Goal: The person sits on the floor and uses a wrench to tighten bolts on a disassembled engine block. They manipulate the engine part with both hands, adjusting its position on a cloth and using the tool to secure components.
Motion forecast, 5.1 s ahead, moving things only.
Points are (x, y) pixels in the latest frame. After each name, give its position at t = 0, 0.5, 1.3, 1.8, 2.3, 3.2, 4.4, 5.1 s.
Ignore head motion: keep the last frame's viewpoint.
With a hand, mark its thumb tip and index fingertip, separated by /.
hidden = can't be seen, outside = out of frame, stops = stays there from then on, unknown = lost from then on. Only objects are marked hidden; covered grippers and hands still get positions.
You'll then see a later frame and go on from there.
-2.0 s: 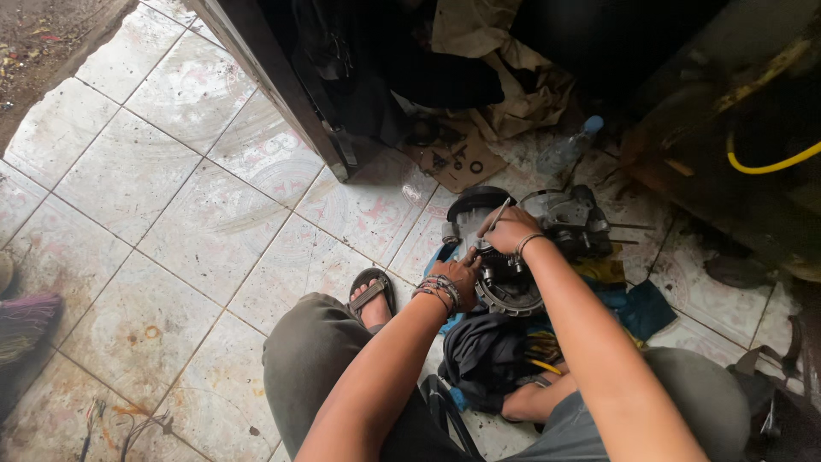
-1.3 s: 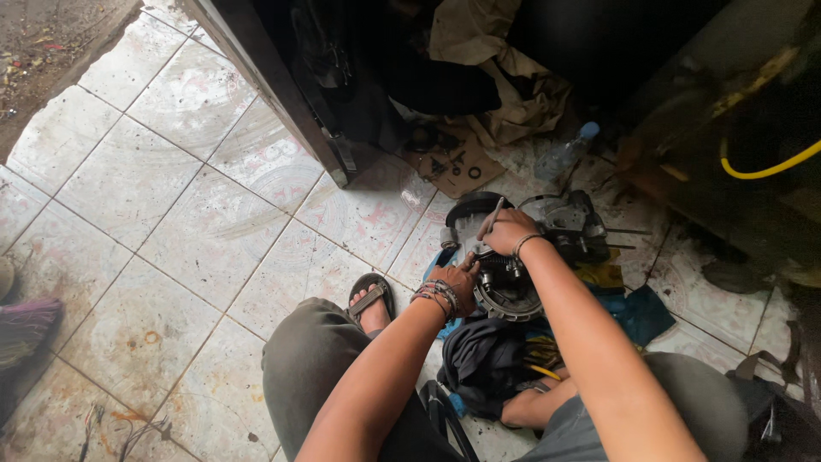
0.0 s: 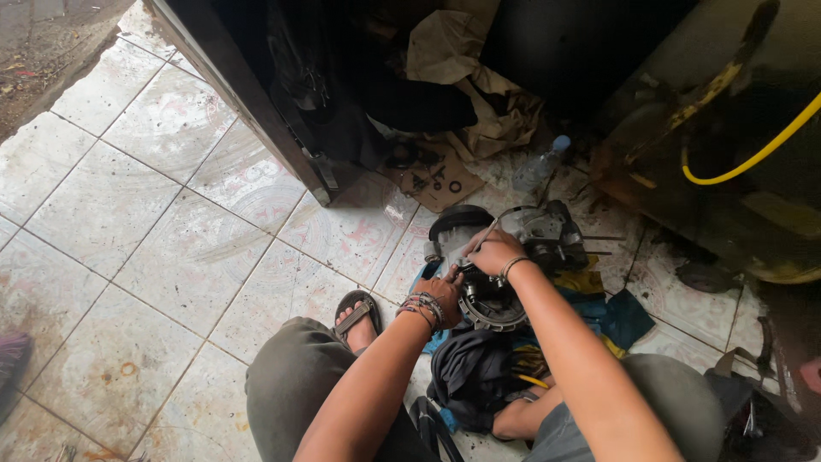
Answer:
thin metal rod tool: (485, 236) (481, 254) (481, 245) (486, 226) (479, 237) (483, 241) (482, 209) (477, 226)

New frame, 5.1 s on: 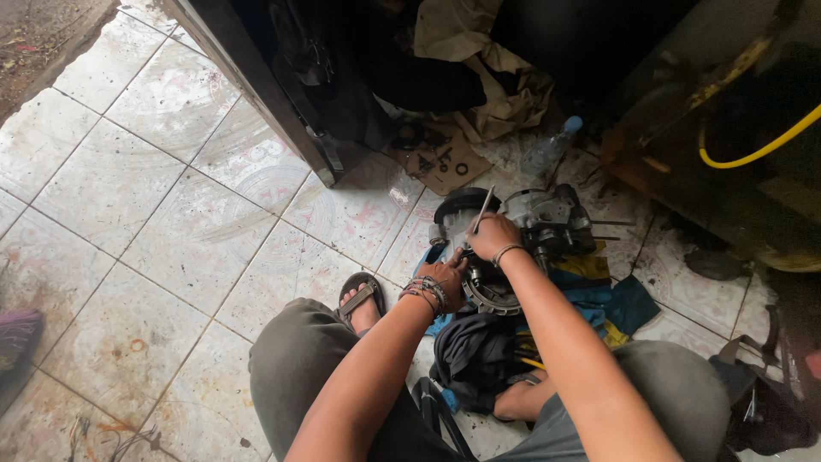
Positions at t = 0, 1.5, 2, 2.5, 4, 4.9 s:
thin metal rod tool: (482, 210) (489, 227) (492, 229) (493, 239) (482, 209) (480, 211)

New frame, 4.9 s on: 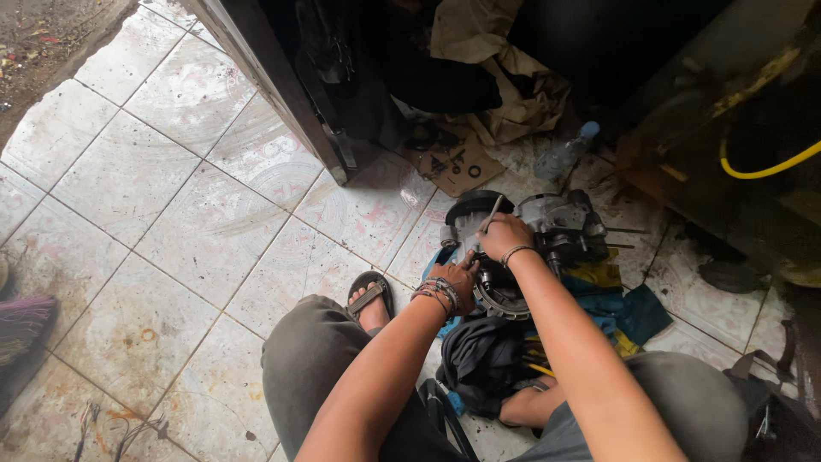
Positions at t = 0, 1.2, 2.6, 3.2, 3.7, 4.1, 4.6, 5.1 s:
thin metal rod tool: (493, 214) (478, 199) (479, 201) (484, 188) (487, 188) (485, 190) (484, 195) (483, 186)
left hand: (475, 307)/(478, 262) (449, 286)/(447, 258) (452, 288)/(448, 268) (457, 295)/(447, 271) stops
right hand: (482, 230)/(480, 232) (472, 226)/(477, 230) (466, 233)/(478, 236) (474, 218)/(478, 221) (476, 218)/(480, 221) (475, 219)/(480, 222) (474, 221)/(478, 225) (476, 213)/(478, 218)

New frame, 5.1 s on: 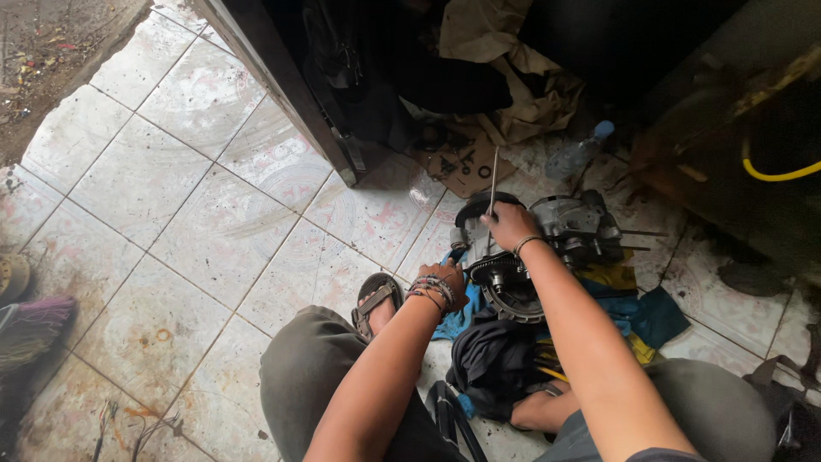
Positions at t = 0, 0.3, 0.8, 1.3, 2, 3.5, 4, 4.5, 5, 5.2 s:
thin metal rod tool: (493, 186) (492, 190) (491, 186) (489, 189) (492, 196) (487, 196) (485, 196) (472, 192) (457, 202) (470, 207)
right hand: (485, 214)/(488, 218) (484, 217)/(485, 220) (485, 216)/(488, 221) (481, 220)/(483, 222) (483, 217)/(482, 222) (479, 222)/(479, 226) (480, 222)/(480, 225) (470, 225)/(477, 229) (465, 234)/(471, 235) (470, 236)/(480, 241)

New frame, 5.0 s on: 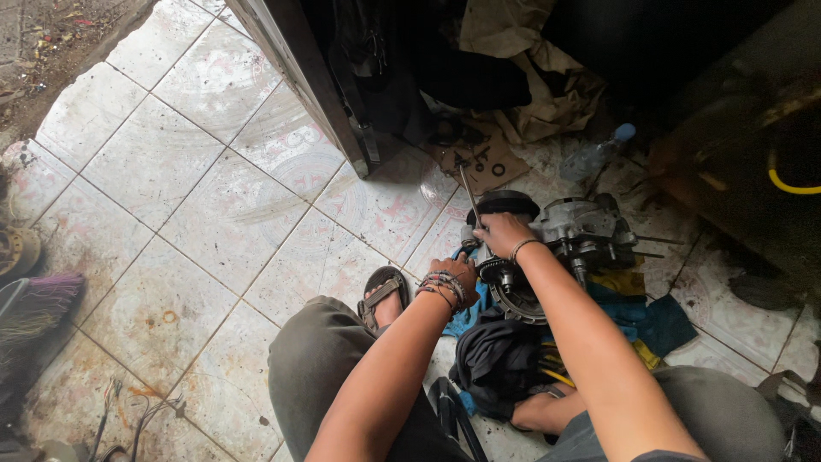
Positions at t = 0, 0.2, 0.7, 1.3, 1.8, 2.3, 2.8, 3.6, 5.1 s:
thin metal rod tool: (471, 199) (483, 204) (495, 217) (497, 214) (498, 219) (506, 223) (448, 211) (471, 216) (508, 202)
right hand: (477, 232)/(483, 233) (483, 234)/(491, 239) (485, 240)/(490, 243) (486, 239)/(493, 240) (488, 240)/(493, 242) (490, 242)/(492, 243) (465, 234)/(477, 238) (472, 242)/(485, 244) (496, 227)/(499, 236)

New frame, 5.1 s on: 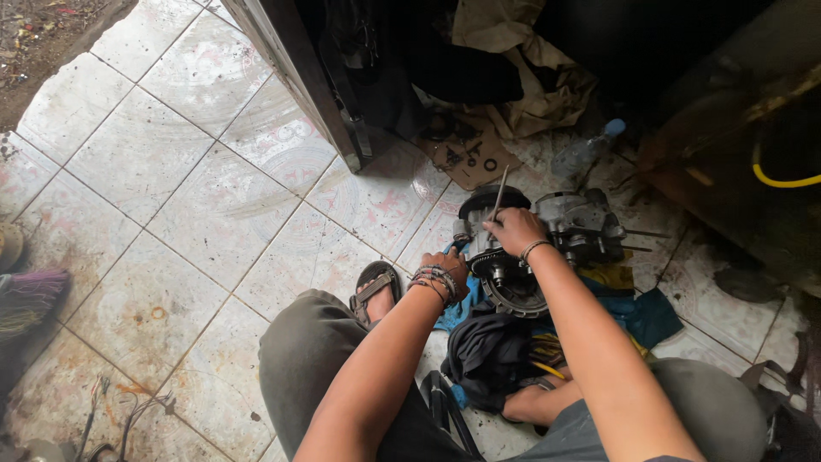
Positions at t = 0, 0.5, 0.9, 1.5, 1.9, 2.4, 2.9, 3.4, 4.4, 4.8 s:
thin metal rod tool: (499, 196) (504, 198) (502, 200) (507, 196) (504, 194) (503, 188) (504, 190) (502, 191) (450, 203) (476, 203)
right hand: (487, 222)/(490, 231) (488, 224)/(489, 230) (487, 224)/(486, 229) (492, 218)/(492, 226) (488, 223)/(489, 228) (490, 215)/(496, 219) (491, 217)/(495, 222) (487, 218)/(493, 225) (463, 231)/(469, 230) (473, 231)/(479, 238)

